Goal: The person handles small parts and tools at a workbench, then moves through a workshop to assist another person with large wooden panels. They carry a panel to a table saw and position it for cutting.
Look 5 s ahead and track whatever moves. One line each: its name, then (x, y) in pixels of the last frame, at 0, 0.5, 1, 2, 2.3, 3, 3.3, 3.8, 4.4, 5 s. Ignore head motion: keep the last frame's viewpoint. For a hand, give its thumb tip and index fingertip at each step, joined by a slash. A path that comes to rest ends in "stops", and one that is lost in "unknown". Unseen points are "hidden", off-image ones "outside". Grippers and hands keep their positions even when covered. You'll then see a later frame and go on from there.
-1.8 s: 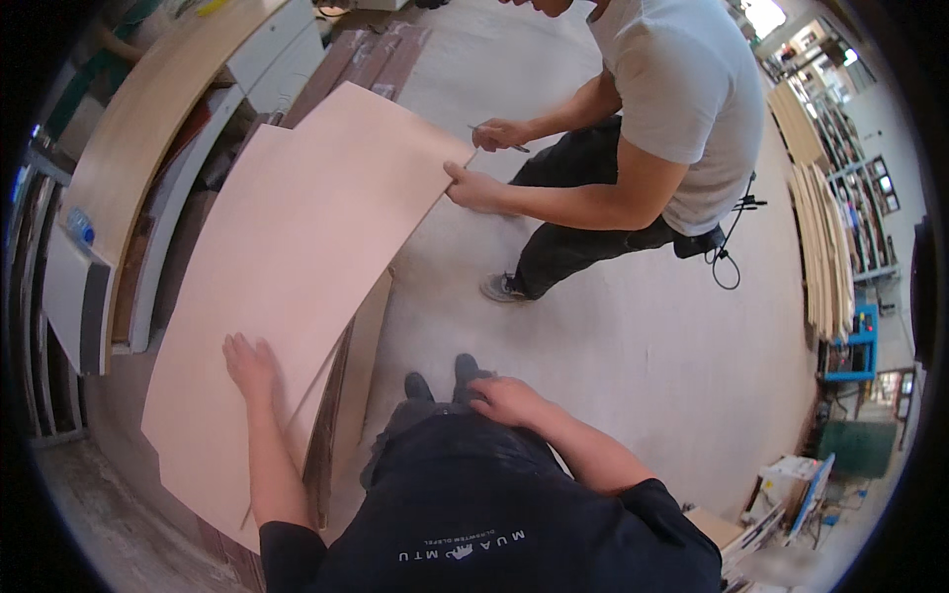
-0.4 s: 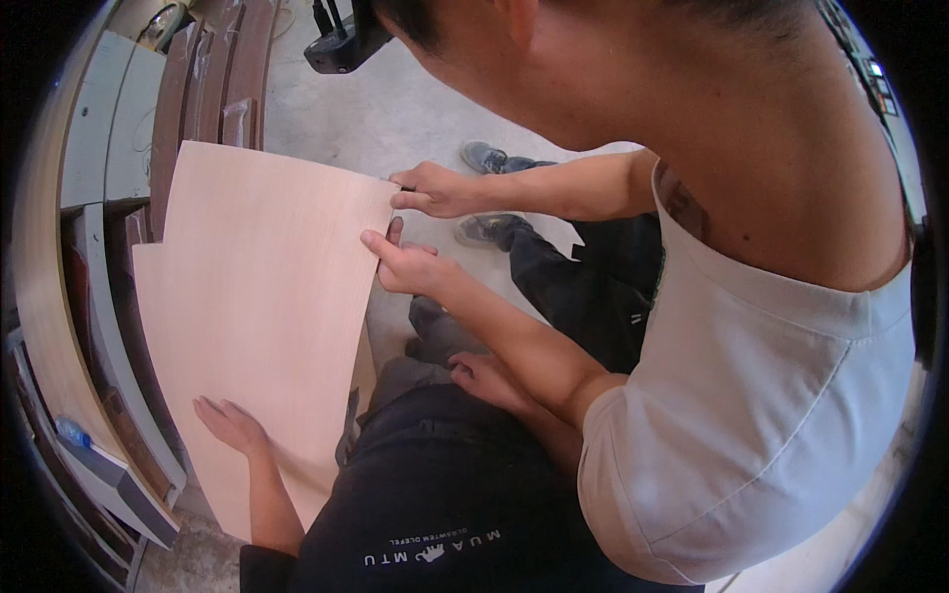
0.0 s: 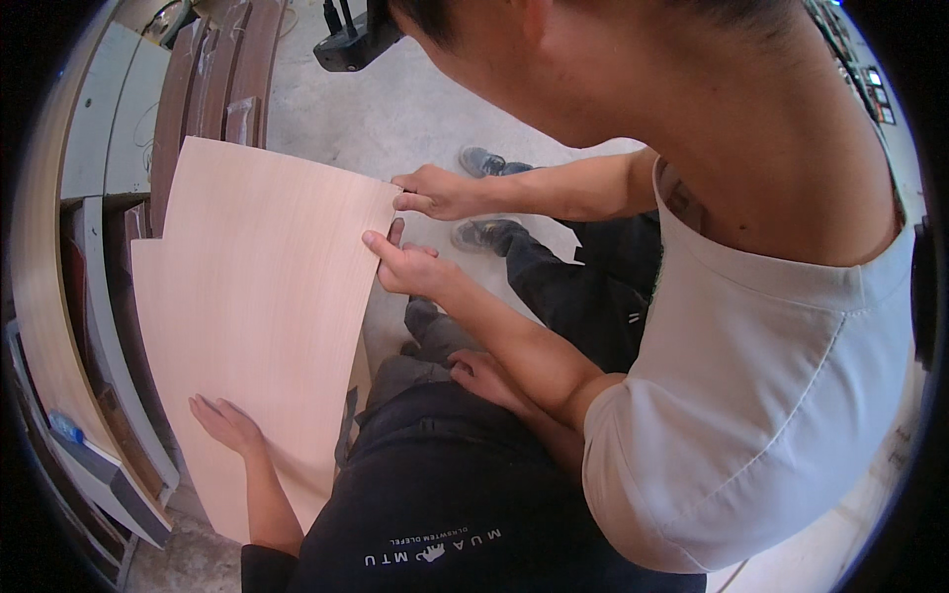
large light wooden panel: (271, 301) hidden hidden hidden (275, 298) (286, 296) (285, 296) (287, 295) (280, 297) (277, 328)
right hand: (447, 366)/(455, 367) (399, 235)/(401, 222) (435, 350)/(448, 336) (450, 370)/(449, 356) (450, 370)/(449, 356) (434, 361)/(431, 344) (414, 363)/(410, 345) (401, 353)/(393, 333) (407, 200)/(411, 183) (409, 225)/(409, 213)

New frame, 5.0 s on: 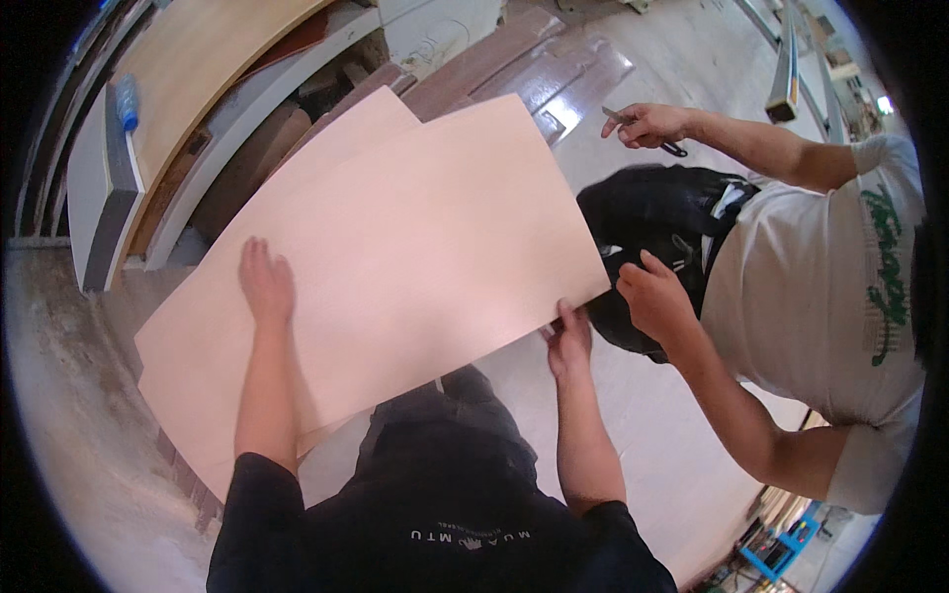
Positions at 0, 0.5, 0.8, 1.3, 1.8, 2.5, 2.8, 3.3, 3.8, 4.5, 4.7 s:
large light wooden panel: (415, 267) (391, 308) (396, 336) (384, 381) (407, 447) (538, 575) outside outside outside (720, 579) (714, 530)
left hand: (277, 259)/(265, 241) (244, 253)/(238, 255) (249, 263)/(242, 267) (264, 293)/(255, 302) (291, 398)/(265, 391) (462, 592)/(422, 557) outside/(451, 575) outside outside/(689, 588) (693, 518)/(702, 515) (691, 493)/(699, 490)
right hand: (565, 299)/(565, 291) (545, 358)/(533, 348) (525, 395)/(509, 384) (532, 453)/(515, 432) (529, 492)/(517, 468) (600, 592)/(606, 572) outside outside unknown

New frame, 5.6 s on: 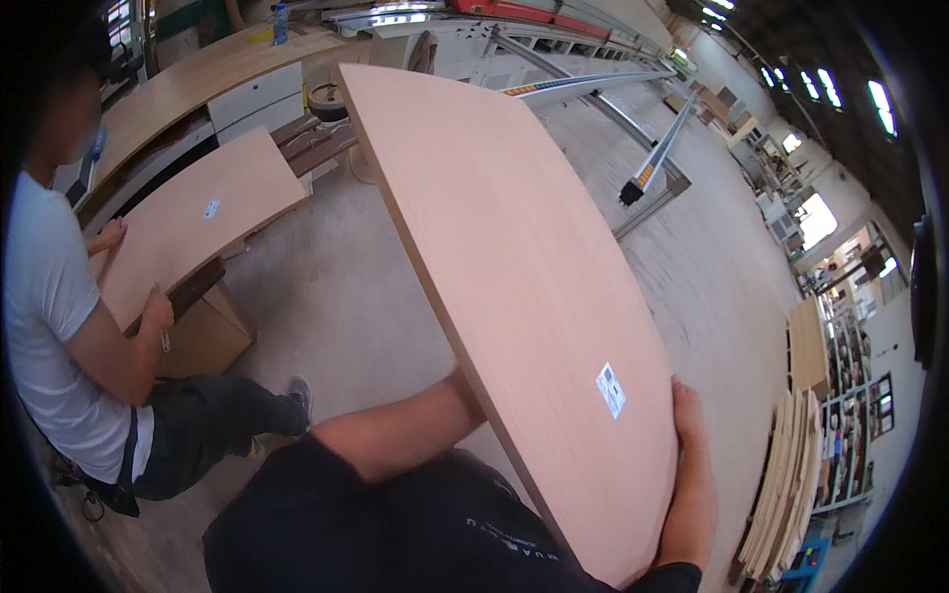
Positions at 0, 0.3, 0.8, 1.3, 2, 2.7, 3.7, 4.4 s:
large light wooden panel: (534, 296) (520, 222) (544, 128) (503, 99) (458, 79) (448, 78) (434, 92) (435, 90)
left hand: (476, 303)/(530, 301) (422, 198)/(471, 190) (472, 97)/(491, 97) (444, 73)/(452, 78) (399, 55)/(408, 60) (397, 62)/(405, 68) (381, 34)/(380, 43) (386, 45)/(380, 44)
right hand: (673, 378)/(663, 393) (689, 265)/(690, 291) (679, 149)/(688, 177) (603, 102)/(614, 121) (538, 80)/(546, 95) (528, 79)/(534, 95) (494, 56)/(500, 69) (491, 51)/(497, 64)

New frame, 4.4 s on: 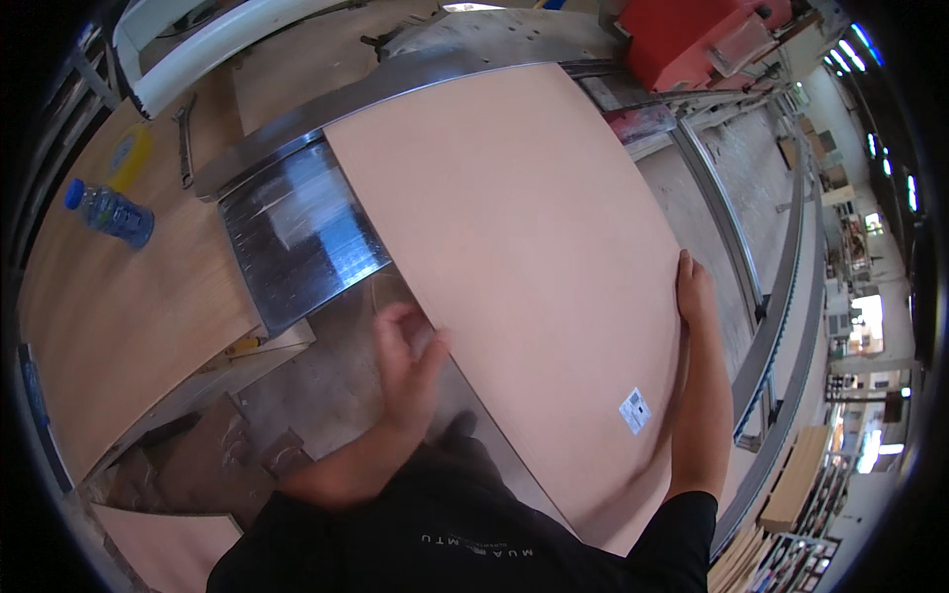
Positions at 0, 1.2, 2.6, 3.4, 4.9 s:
large light wooden panel: (541, 282) (519, 249) (555, 226) (587, 194) (638, 192)
left hand: (434, 316)/(414, 292) (437, 279)/(459, 269) (489, 247)/(499, 242) (531, 211)/(538, 219) (611, 154)/(616, 157)
right hand: (685, 247)/(678, 261) (655, 196)/(651, 220) (669, 185)/(665, 209) unknown

